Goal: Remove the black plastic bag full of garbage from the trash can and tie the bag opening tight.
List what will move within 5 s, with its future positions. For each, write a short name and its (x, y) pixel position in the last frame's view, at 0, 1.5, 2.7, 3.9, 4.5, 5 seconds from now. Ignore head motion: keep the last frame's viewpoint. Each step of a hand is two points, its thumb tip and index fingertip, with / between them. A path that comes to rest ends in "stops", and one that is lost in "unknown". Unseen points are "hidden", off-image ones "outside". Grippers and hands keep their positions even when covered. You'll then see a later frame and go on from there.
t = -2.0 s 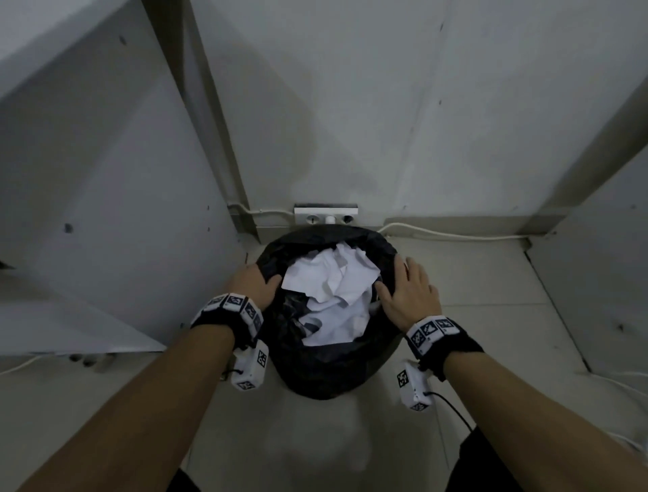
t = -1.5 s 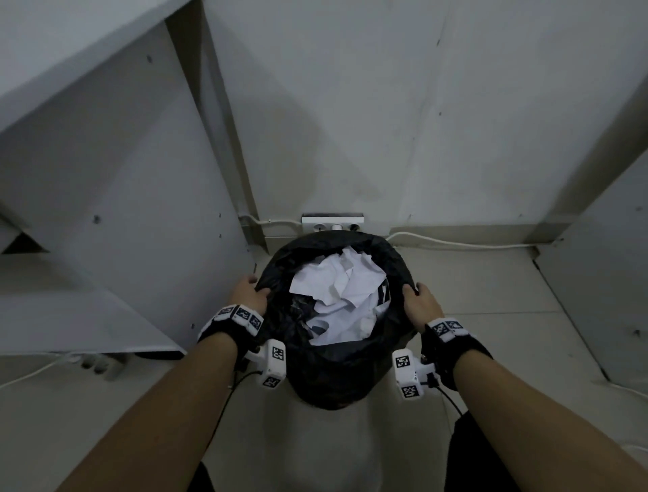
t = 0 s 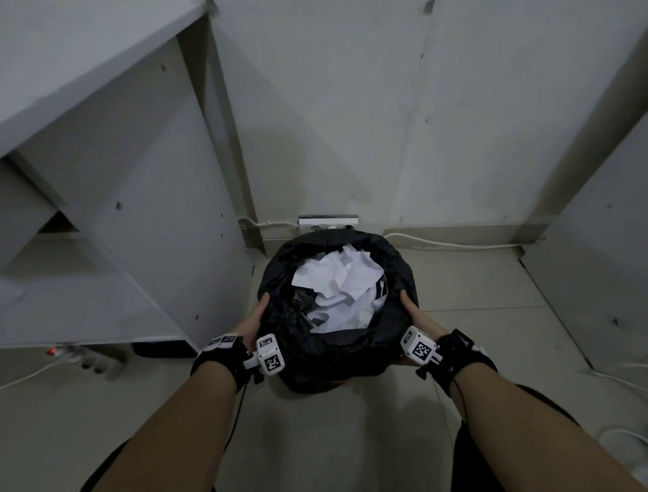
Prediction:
black garbage bag with red drawstrings: (336, 309) (342, 300) (341, 286) (344, 283) (341, 282) (338, 283)
left hand: (275, 291)/(288, 311) (283, 318)/(277, 334) (275, 294)/(272, 302) (265, 250)/(276, 263) (276, 226)/(286, 239) (251, 264)/(257, 268)
right hand: (397, 289)/(380, 308) (392, 309)/(392, 329) (407, 301)/(409, 291) (418, 301)/(422, 295) (411, 265)/(409, 277) (412, 287)/(415, 285)

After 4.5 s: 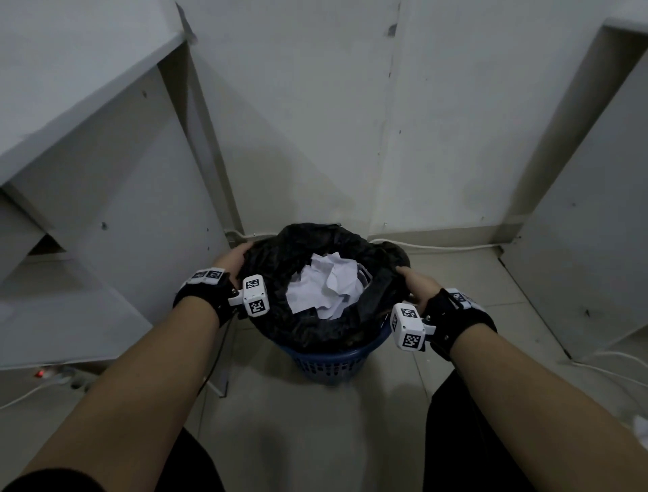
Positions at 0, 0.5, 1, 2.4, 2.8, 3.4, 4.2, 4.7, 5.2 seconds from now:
black garbage bag with red drawstrings: (324, 288) (321, 290) (321, 283) (320, 270) (327, 265) (329, 266) (333, 266) (328, 268) (332, 260)
left hand: (259, 238)/(269, 250) (236, 275)/(241, 279) (252, 229)/(262, 240) (252, 226)/(252, 227) (225, 214)/(214, 213) (236, 216)/(236, 222) (263, 225)/(256, 229) (272, 199)/(263, 205) (259, 189)/(257, 197)
right hand: (390, 269)/(390, 280) (394, 290)/(396, 288) (389, 245)/(381, 244) (382, 250)/(375, 260) (413, 220)/(414, 225) (426, 209)/(418, 227) (419, 228)/(408, 229) (433, 220)/(433, 222) (462, 186)/(452, 178)

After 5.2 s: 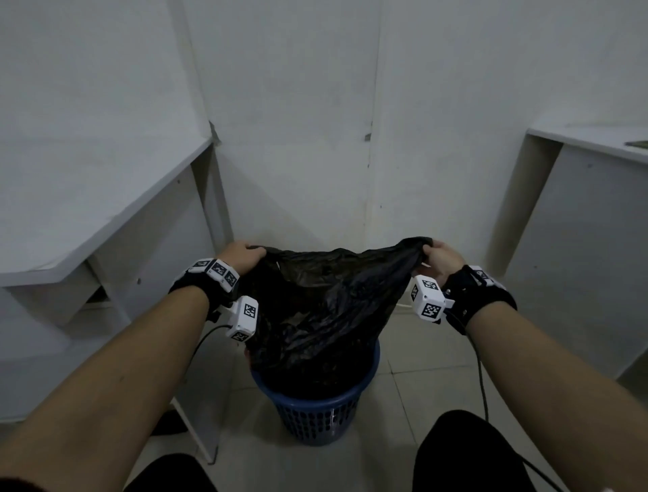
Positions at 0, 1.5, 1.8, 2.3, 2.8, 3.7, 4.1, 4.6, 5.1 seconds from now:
left hand: (263, 253)/(260, 259) (250, 293)/(243, 301) (240, 303)/(231, 304) (258, 298)/(224, 279) (232, 249)/(232, 245) (244, 272)/(261, 264) (261, 256)/(261, 257) (273, 238)/(272, 254) (285, 271)/(271, 271)
right hand: (425, 251)/(417, 245) (380, 268)/(375, 273) (387, 262)/(381, 266) (391, 265)/(385, 257) (397, 249)/(393, 248) (405, 256)/(397, 258) (408, 247)/(403, 256) (398, 255)/(392, 261) (399, 256)/(389, 258)

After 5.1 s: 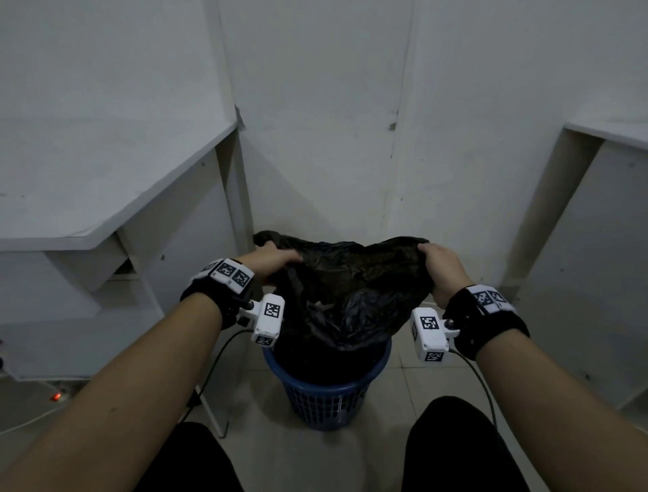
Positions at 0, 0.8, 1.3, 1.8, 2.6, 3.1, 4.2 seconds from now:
black garbage bag with red drawstrings: (339, 304) (335, 295) (338, 299) (336, 305) (334, 311) (333, 318) (338, 295)
left hand: (302, 257)/(288, 256) (264, 223)/(264, 226) (290, 213)/(291, 221) (299, 226)/(319, 230) (333, 254)/(342, 255) (329, 272)/(339, 269) (278, 207)/(285, 205)
right hand: (418, 249)/(408, 250) (419, 227)/(413, 225) (402, 240)/(396, 234) (375, 245)/(374, 249) (368, 293)/(372, 290) (369, 240)/(361, 269) (409, 186)/(411, 197)

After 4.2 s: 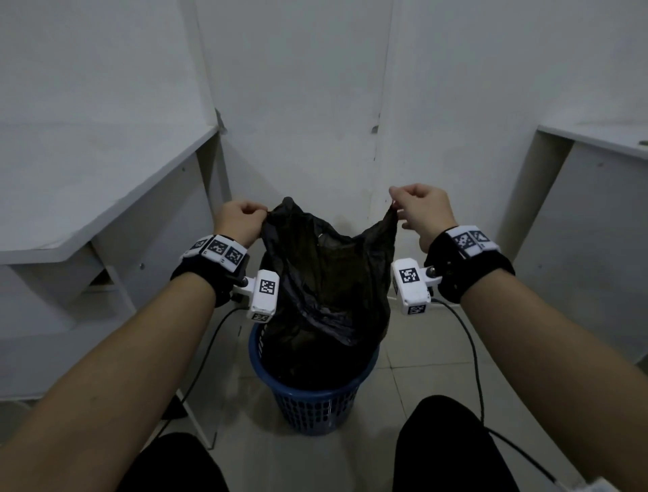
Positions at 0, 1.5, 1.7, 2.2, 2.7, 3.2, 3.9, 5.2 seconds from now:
black garbage bag with red drawstrings: (324, 299) (321, 299) (320, 300) (323, 303) (323, 303) (325, 306) (321, 309) (316, 310)
left hand: (262, 212)/(269, 209) (257, 119)/(262, 112) (258, 96)/(262, 89) (271, 108)/(275, 94) (332, 113)/(320, 94) (328, 181)/(340, 186) (311, 164)/(325, 169) (324, 178)/(322, 178)
right hand: (392, 189)/(394, 199) (403, 68)/(397, 72) (397, 89)/(390, 95) (394, 107)/(390, 109) (321, 147)/(324, 140) (341, 144)/(337, 143) (358, 112)/(340, 116) (332, 175)/(335, 190)

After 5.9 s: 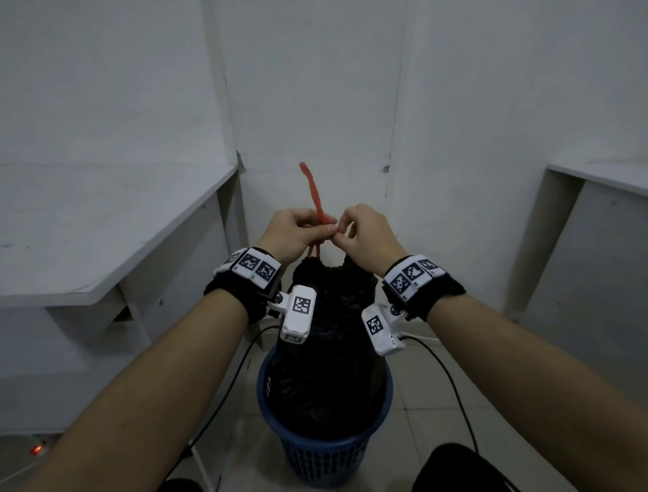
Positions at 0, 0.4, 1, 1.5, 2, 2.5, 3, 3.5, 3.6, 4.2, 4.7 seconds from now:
left hand: (334, 231)/(334, 223) (329, 231)/(332, 225) (316, 222)/(324, 221) (291, 236)/(298, 237) (273, 247)/(280, 250) (301, 226)/(298, 225) (337, 241)/(336, 250) (321, 236)/(323, 241) (324, 237)/(324, 239) (323, 241)/(325, 237) (314, 243)/(316, 240)
right hand: (330, 232)/(338, 231) (330, 238)/(330, 242) (351, 227)/(354, 231) (386, 253)/(385, 264) (406, 264)/(405, 273) (370, 220)/(372, 233) (323, 204)/(323, 212) (331, 242)/(334, 247) (326, 247)/(329, 252) (316, 250)/(325, 242) (317, 250)/(313, 248)

